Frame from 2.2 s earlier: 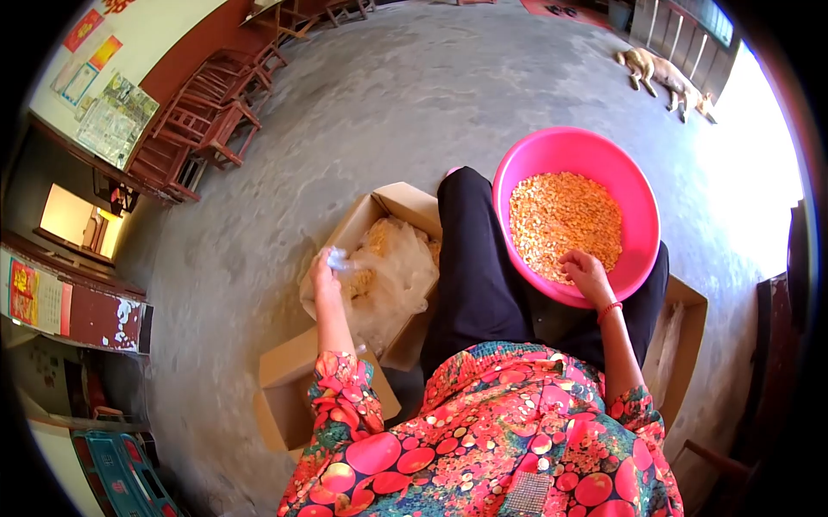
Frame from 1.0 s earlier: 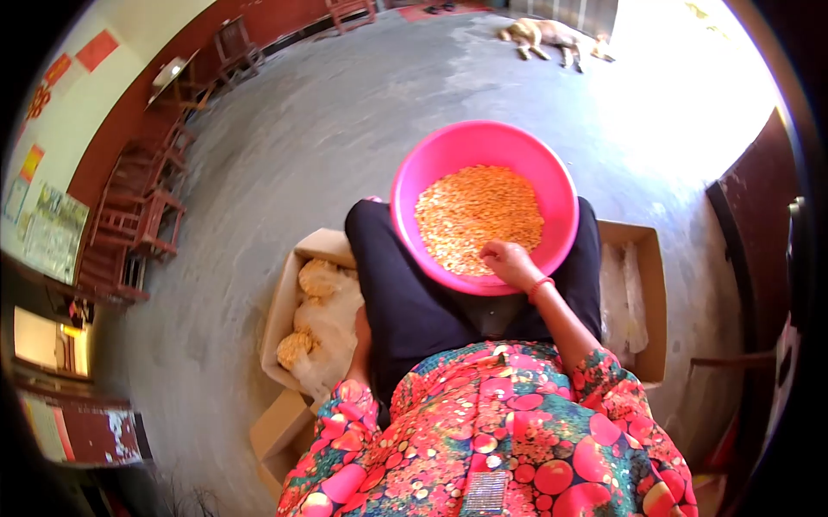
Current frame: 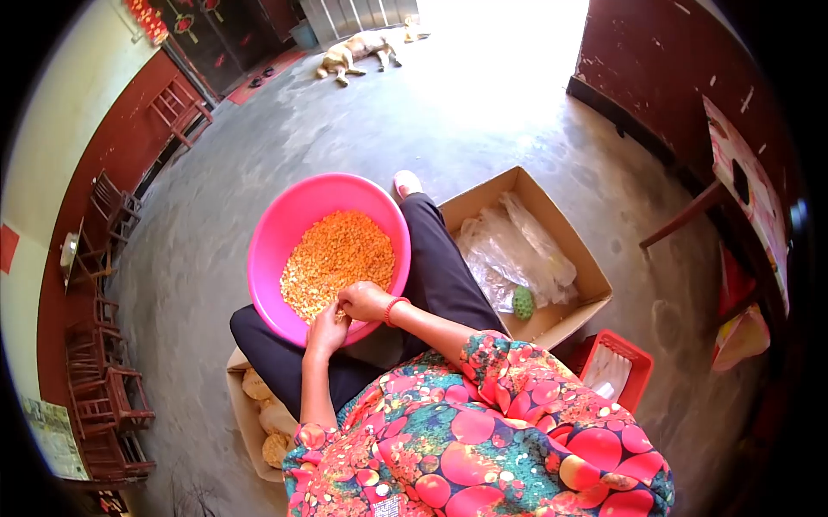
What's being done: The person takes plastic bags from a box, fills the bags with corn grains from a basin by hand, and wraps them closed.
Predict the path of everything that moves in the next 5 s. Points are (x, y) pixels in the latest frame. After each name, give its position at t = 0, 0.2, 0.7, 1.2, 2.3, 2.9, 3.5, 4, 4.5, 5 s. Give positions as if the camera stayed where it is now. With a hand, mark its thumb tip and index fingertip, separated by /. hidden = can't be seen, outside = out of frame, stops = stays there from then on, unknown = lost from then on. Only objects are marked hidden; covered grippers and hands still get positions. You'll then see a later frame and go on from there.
clear plastic bag: (540, 242) (540, 242) (540, 242) (540, 242) (540, 242) (536, 243) (536, 243) (533, 237) (429, 200) (317, 275)
left hand: (348, 312)/(343, 300) (354, 315)/(349, 312) (357, 313)/(352, 314) (353, 320)/(349, 322) (352, 316)/(350, 316) (351, 316)/(351, 316) (349, 317)/(349, 318) (347, 318)/(347, 318) (361, 304)/(323, 274) (279, 320)/(281, 300)
right hand: (343, 304)/(345, 304) (345, 305)/(347, 306) (343, 305)/(345, 306) (344, 303)/(343, 303) (344, 293)/(340, 294) (542, 268)/(543, 262) (563, 282)/(564, 277) (553, 263)/(553, 259) (411, 262)/(392, 247) (365, 303)/(350, 284)

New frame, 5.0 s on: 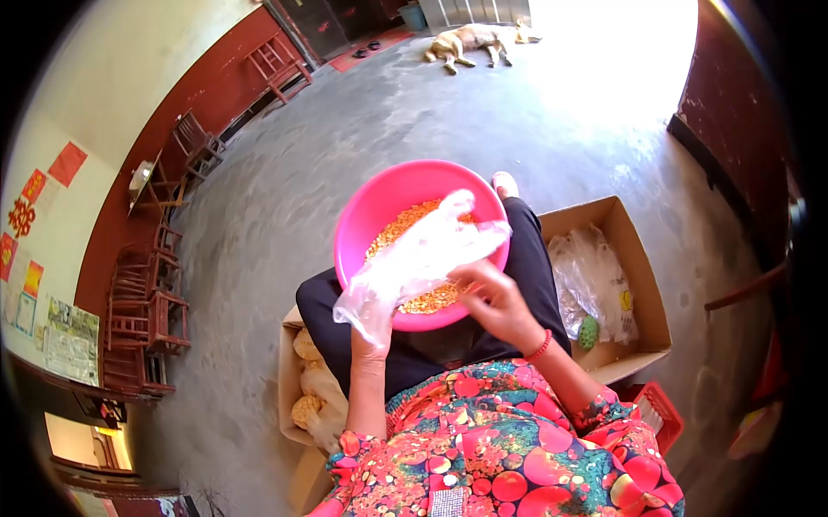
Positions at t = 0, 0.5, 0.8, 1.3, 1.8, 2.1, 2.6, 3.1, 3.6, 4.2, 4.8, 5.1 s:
clear plastic bag: (417, 258) (399, 308) (420, 272) (433, 288) (447, 295) (445, 292) (429, 286) (424, 298) (380, 287) (372, 272) (427, 248) (409, 260)
left hand: (367, 294)/(372, 275) (335, 301)/(338, 283) (372, 293)/(383, 277) (383, 296)/(353, 274) (429, 304)/(430, 302) (432, 303)/(439, 305) (391, 298)/(365, 274) (394, 305)/(395, 299) (327, 298)/(334, 293) (309, 284)/(322, 290) (373, 256)/(380, 258) (364, 264)/(367, 261)
right hand: (464, 299)/(454, 278) (457, 290)/(457, 294) (476, 251)/(471, 260) (473, 265)/(470, 276) (482, 267)/(460, 264) (446, 301)/(442, 289) (477, 269)/(477, 269) (452, 300)/(446, 295) (474, 253)/(467, 251) (445, 229)/(430, 218) (431, 261)/(431, 251) (438, 289)/(437, 281)

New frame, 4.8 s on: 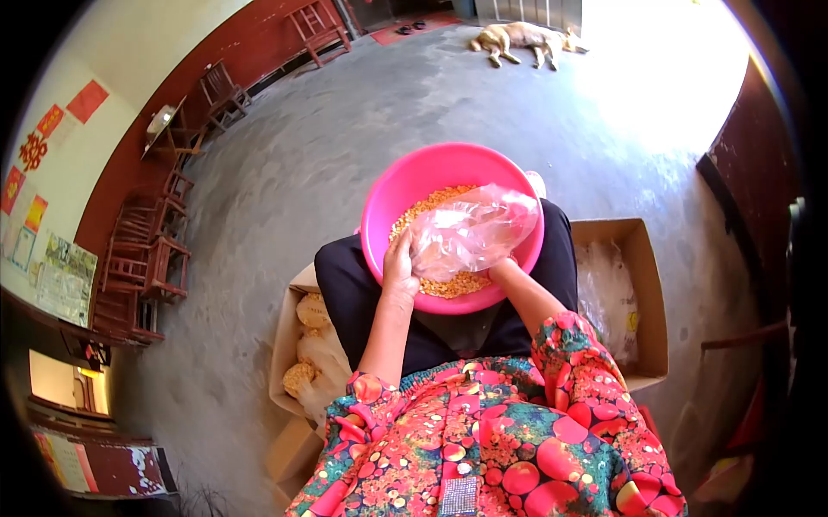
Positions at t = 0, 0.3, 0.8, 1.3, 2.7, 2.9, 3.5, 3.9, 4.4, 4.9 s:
clear plastic bag: (471, 230) (454, 238) (462, 231) (451, 233) (454, 226) (455, 229) (452, 228) (456, 217) (423, 185) (440, 232)
left hand: (406, 229)/(413, 233) (393, 236)/(396, 234) (405, 229)/(405, 219) (422, 260)/(415, 236) (428, 247)/(421, 218) (432, 252)/(415, 221) (433, 269)/(430, 228) (429, 265)/(413, 221) (387, 206)/(352, 172) (428, 244)/(407, 207)
right hand: (457, 245)/(458, 236) (459, 275)/(458, 267) (440, 264)/(443, 279) (454, 204)/(451, 190) (427, 282)/(419, 271) (446, 281)/(445, 277) (461, 221)/(461, 227) (461, 217)/(455, 204) (441, 196)/(448, 179) (440, 284)/(441, 284)

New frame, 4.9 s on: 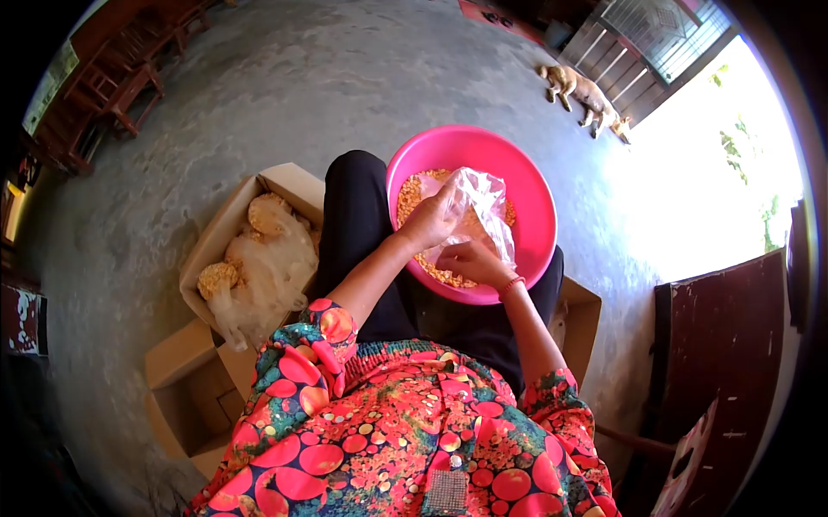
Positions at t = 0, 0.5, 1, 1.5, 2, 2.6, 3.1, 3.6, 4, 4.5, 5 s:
left hand: (456, 218)/(458, 173) (460, 239)/(468, 197) (444, 228)/(460, 192) (445, 230)/(457, 197) (453, 229)/(459, 226) (448, 223)/(456, 210) (449, 222)/(458, 196) (456, 222)/(459, 185) (460, 227)/(458, 187) (451, 236)/(461, 209) (452, 230)/(454, 208)
right hand: (446, 262)/(444, 262) (447, 270)/(453, 267) (465, 251)/(459, 257) (483, 215)/(480, 209) (529, 374)/(524, 351) outside (617, 422)/(661, 406) (467, 246)/(465, 224) (476, 260)/(472, 265) (433, 269)/(437, 266) (469, 246)/(461, 250)

